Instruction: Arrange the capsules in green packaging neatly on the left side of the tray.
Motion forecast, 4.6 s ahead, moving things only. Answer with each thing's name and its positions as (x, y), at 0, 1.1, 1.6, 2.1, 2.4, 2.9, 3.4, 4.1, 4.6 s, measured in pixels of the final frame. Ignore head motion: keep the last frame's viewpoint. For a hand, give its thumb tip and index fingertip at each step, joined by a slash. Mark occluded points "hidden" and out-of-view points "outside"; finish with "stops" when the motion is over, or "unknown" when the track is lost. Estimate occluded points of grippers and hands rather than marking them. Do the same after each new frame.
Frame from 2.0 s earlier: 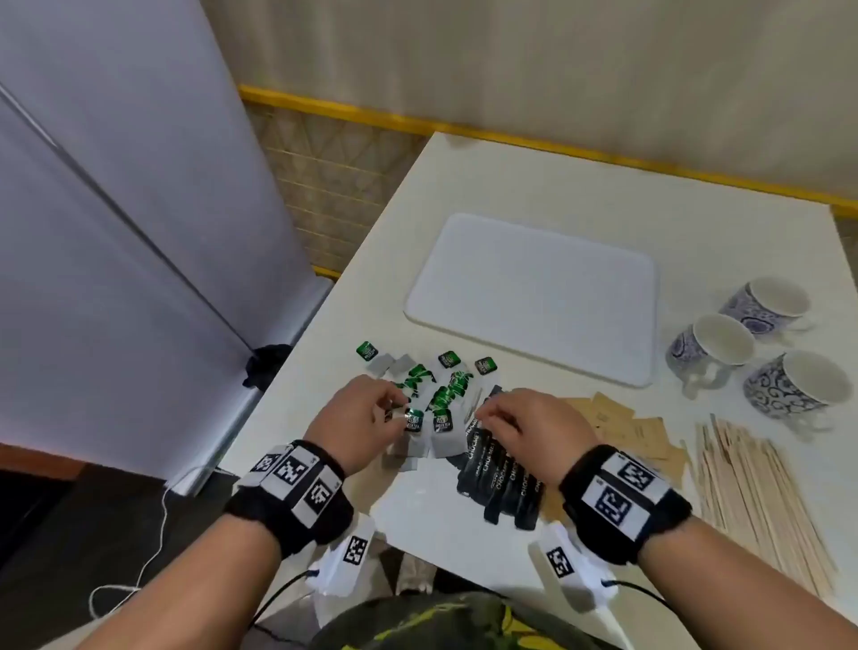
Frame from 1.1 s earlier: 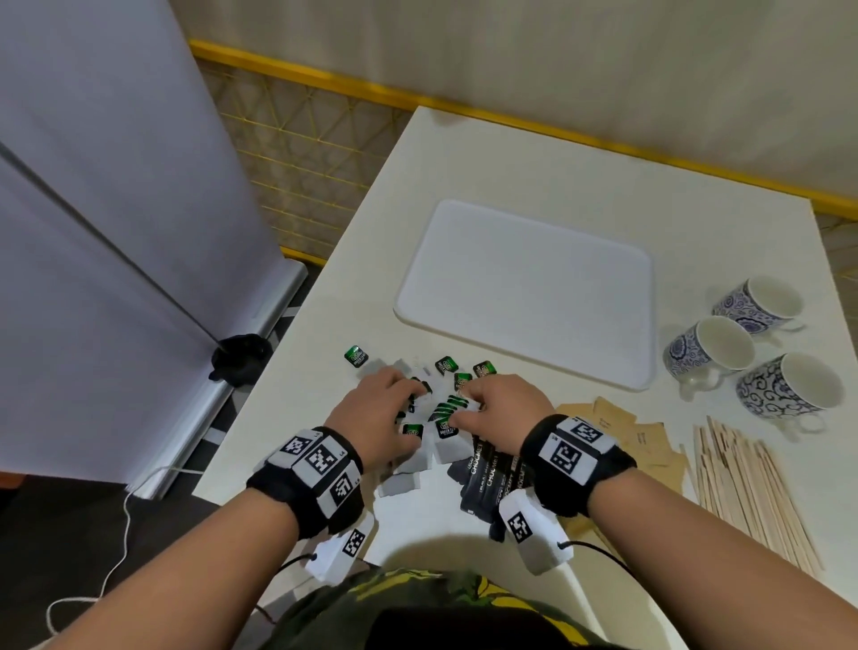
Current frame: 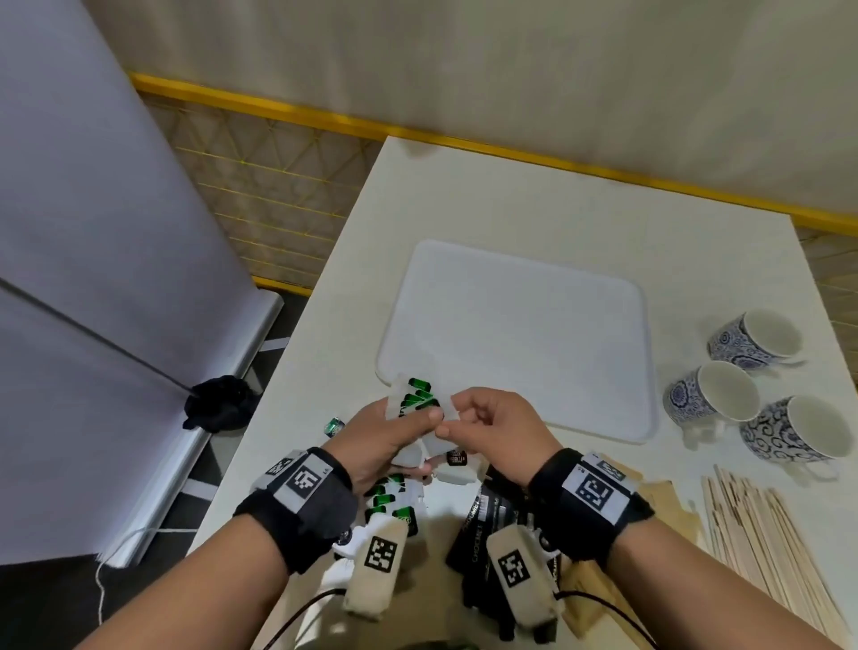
green-label sachet: hidden (418, 305) (423, 299) (425, 291) (433, 296) (462, 252) (465, 247) hidden hidden
left hand: (446, 414)/(450, 410) (413, 314)/(418, 302) (418, 308)/(418, 302) (418, 298)/(419, 290) (428, 302)/(429, 291) (418, 299)/(428, 296) (423, 305)/(421, 295) (423, 300)/(421, 297) (424, 310)/(427, 298)
right hand: (435, 427)/(442, 407) (449, 244)/(456, 234) (445, 246)/(459, 235) (457, 252)/(449, 252) (431, 290)/(428, 287) (469, 245)/(462, 242) (467, 237)/(474, 230) (444, 259)/(447, 245) (450, 253)/(442, 248)

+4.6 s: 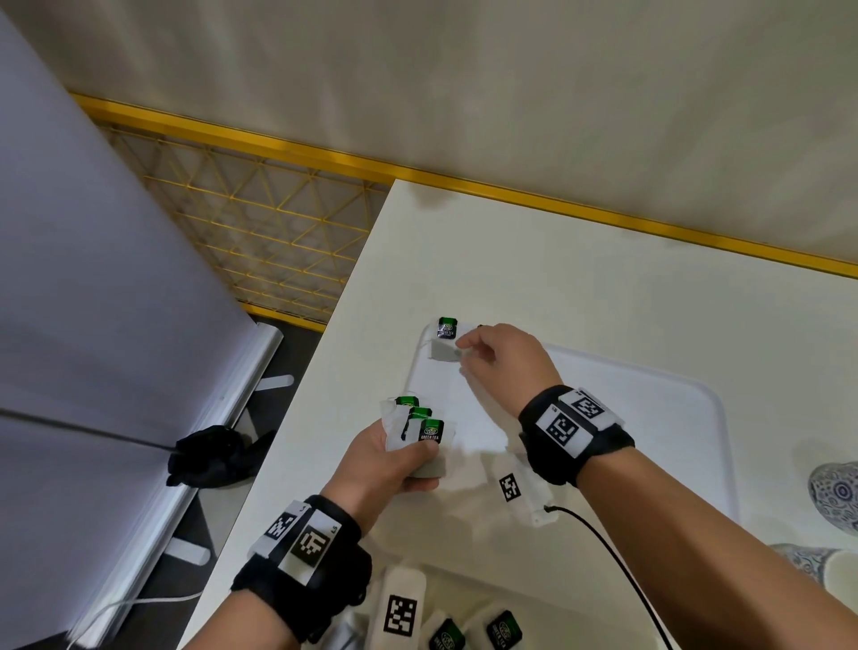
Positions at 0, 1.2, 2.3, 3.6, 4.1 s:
green-label sachet: (430, 436) (443, 354) stops
green-label sachet: hidden (400, 421) (475, 367) hidden hidden
green-label sachet: hidden hidden (407, 402) (435, 373) (435, 375)
left hand: (434, 444)/(437, 426) (403, 433)/(422, 419) (407, 412)/(419, 403) (400, 414)/(415, 418) (408, 420)/(416, 421)
right hand: (468, 355)/(457, 345) (456, 338)/(448, 335) (485, 357)/(481, 355) (431, 369)/(432, 359) (442, 362)/(444, 351)

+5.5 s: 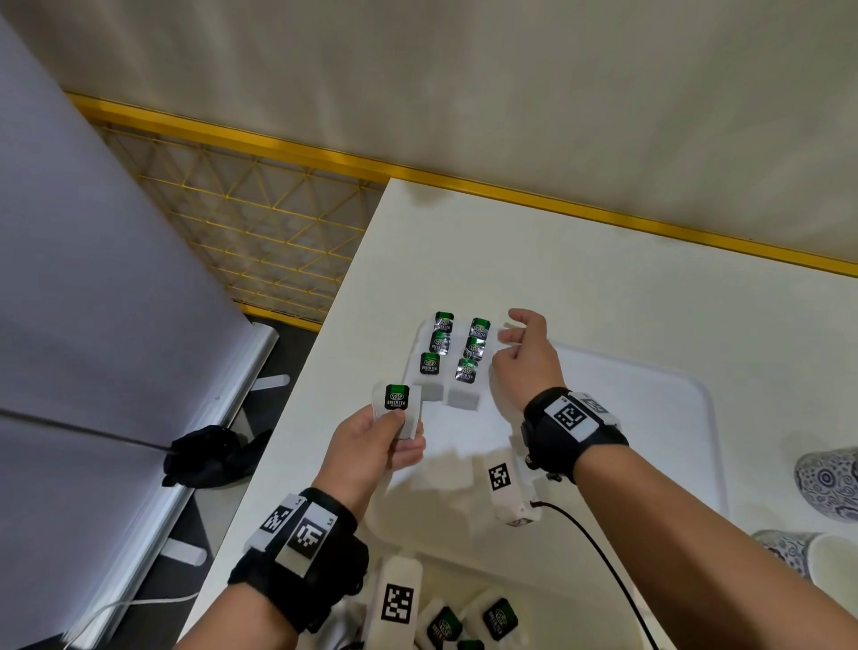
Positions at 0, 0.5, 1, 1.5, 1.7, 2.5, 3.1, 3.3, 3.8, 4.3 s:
green-label sachet: (395, 403) (414, 404) (425, 394) (425, 387) stops
left hand: (399, 413)/(413, 418) (409, 413)/(425, 419) (396, 415)/(407, 416) (422, 413)/(433, 397) (430, 416)/(438, 397) (386, 648)/(387, 624) outside outside outside outside
right hand: (513, 352)/(512, 311) (506, 360)/(505, 323) (427, 381)/(425, 377) (484, 385)/(488, 376) (474, 390)/(482, 379) (461, 641)/(448, 608) outside outside outside outside

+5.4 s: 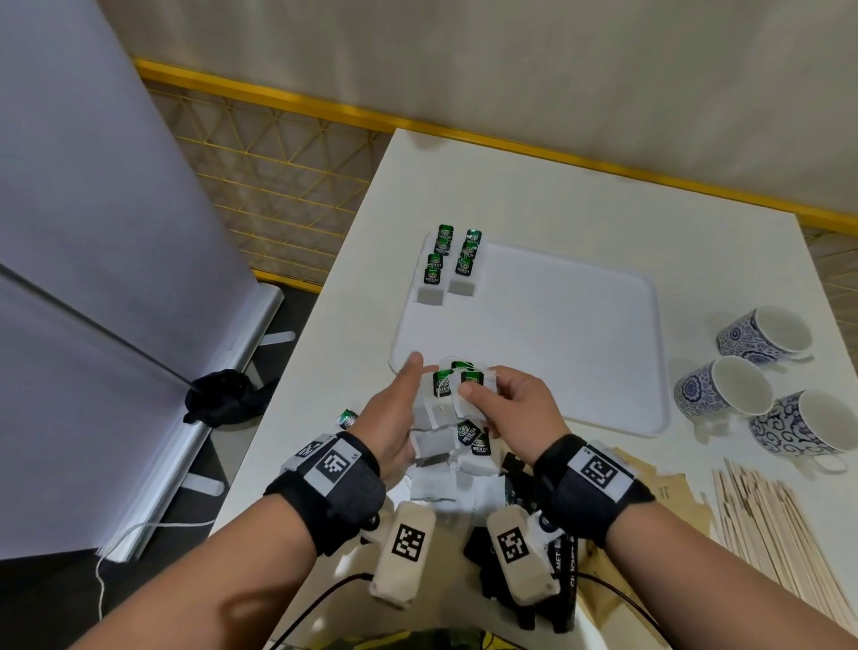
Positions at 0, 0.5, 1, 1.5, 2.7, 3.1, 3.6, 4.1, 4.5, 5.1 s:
green-label sachet: (471, 385) (469, 381) (489, 309) (464, 281) (463, 271) stops
green-label sachet: hidden (452, 429) (440, 380) (438, 336) (431, 348) (441, 331) (424, 277) stops
green-label sachet: hidden hidden (434, 337) (429, 303) (418, 305) (400, 309) (394, 304) (407, 305) (418, 309) (440, 315)
green-label sachet: (441, 386) (431, 384) (414, 349) (409, 319) (397, 322) (380, 326) (375, 322) (386, 323) (392, 326) (400, 331)
left hand: (424, 356)/(458, 372) (451, 398)/(457, 381) (435, 360)/(441, 349) (425, 328)/(433, 318) (417, 329)/(422, 322) (403, 333)/(405, 327) (395, 327)/(399, 325) (407, 329)/(411, 324) (413, 332)/(418, 330) (419, 337)/(425, 337)
right hand: (462, 384)/(465, 396) (470, 387)/(474, 387) (494, 314)/(499, 314) (472, 281)/(482, 277) (437, 362)/(437, 356) (451, 337)/(457, 337) (440, 292)/(445, 286) (484, 298)/(482, 290) (472, 293)/(468, 282) (448, 320)/(451, 321)

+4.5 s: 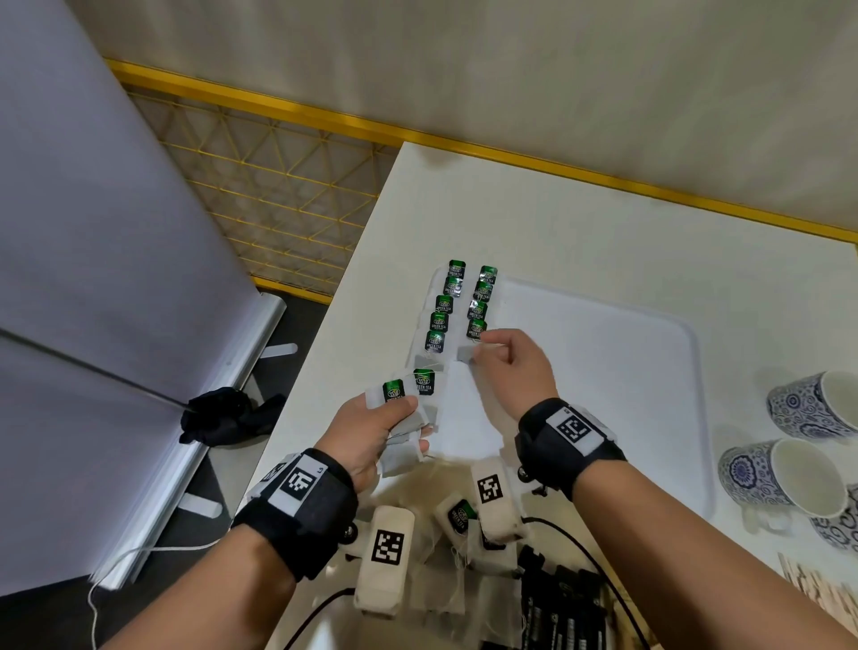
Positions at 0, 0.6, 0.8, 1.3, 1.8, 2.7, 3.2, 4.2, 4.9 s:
green-label sachet: (424, 382) (448, 390) (467, 371) (475, 352) (476, 344) stops
green-label sachet: hidden hidden (414, 391) (420, 386) (434, 392) (437, 392) (430, 363) (432, 356) (432, 356)
green-label sachet: hidden hidden hidden hidden hidden (405, 404) (384, 396) (403, 400) (461, 393)
green-label sachet: (393, 391) (402, 397) (389, 396) (392, 392) (401, 395) (375, 402) (356, 397) (372, 399) (389, 398)
left hand: (417, 400)/(423, 395) (425, 407)/(431, 401) (411, 406)/(417, 399) (416, 404)/(421, 397) (424, 408)/(429, 401) (398, 417)/(406, 413) (381, 408)/(385, 402) (396, 415)/(403, 404) (412, 414)/(421, 400)
right hand: (487, 350)/(482, 336) (459, 386)/(462, 389) (477, 366)/(479, 372) (486, 346)/(496, 348) (479, 351)/(479, 345) (446, 381)/(443, 379) (450, 348)/(448, 338) (431, 374)/(422, 347) (463, 385)/(454, 379)

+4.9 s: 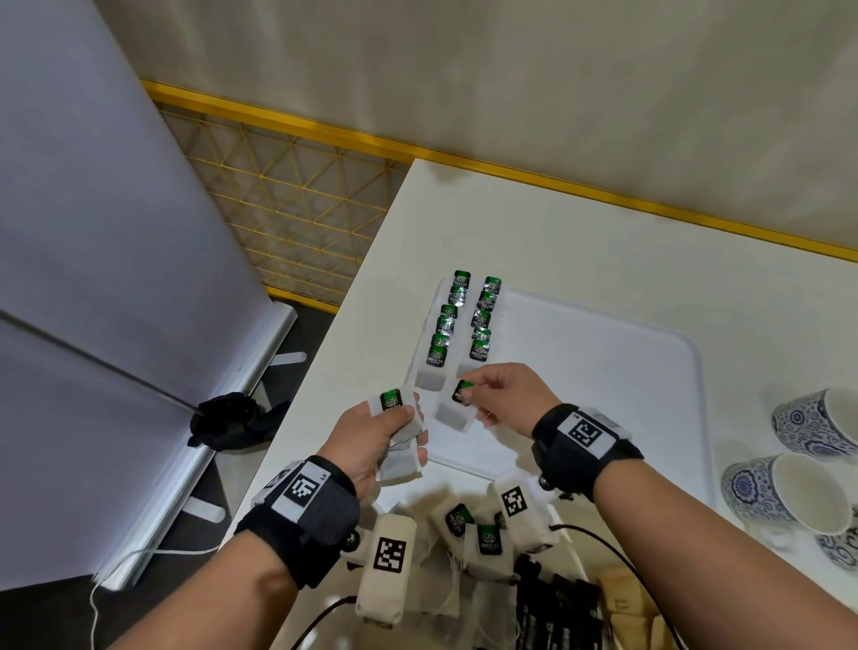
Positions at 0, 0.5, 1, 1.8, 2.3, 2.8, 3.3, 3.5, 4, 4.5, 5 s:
green-label sachet: (461, 398) (472, 375) (474, 366) stops
green-label sachet: (391, 401) (417, 404) (420, 409) (428, 383) stops
green-label sachet: hidden hidden hidden (392, 429) (400, 430) (401, 430) (447, 431) (469, 419) (470, 396) (471, 388) (471, 388)
green-label sachet: hidden hidden hidden hidden hidden hidden (396, 471) (395, 472) (389, 463) (406, 454) (411, 444)
left hand: (413, 417)/(422, 403) (425, 420)/(430, 421) (429, 427)/(428, 430) (386, 433)/(402, 427) (395, 432)/(405, 427) (388, 437)/(406, 425) (416, 434)/(419, 414) (409, 438)/(417, 417) (405, 416)/(416, 408) (426, 410)/(430, 399) (398, 366)/(431, 382)
right hand: (464, 391)/(455, 385) (476, 366)/(476, 357) (422, 403)/(418, 397) (435, 372)/(435, 364) (435, 375)/(438, 372) (432, 369)/(429, 365) (450, 417)/(446, 411) (475, 402)/(470, 403) (478, 383)/(480, 376) (465, 415)/(469, 403) (425, 413)/(440, 433)

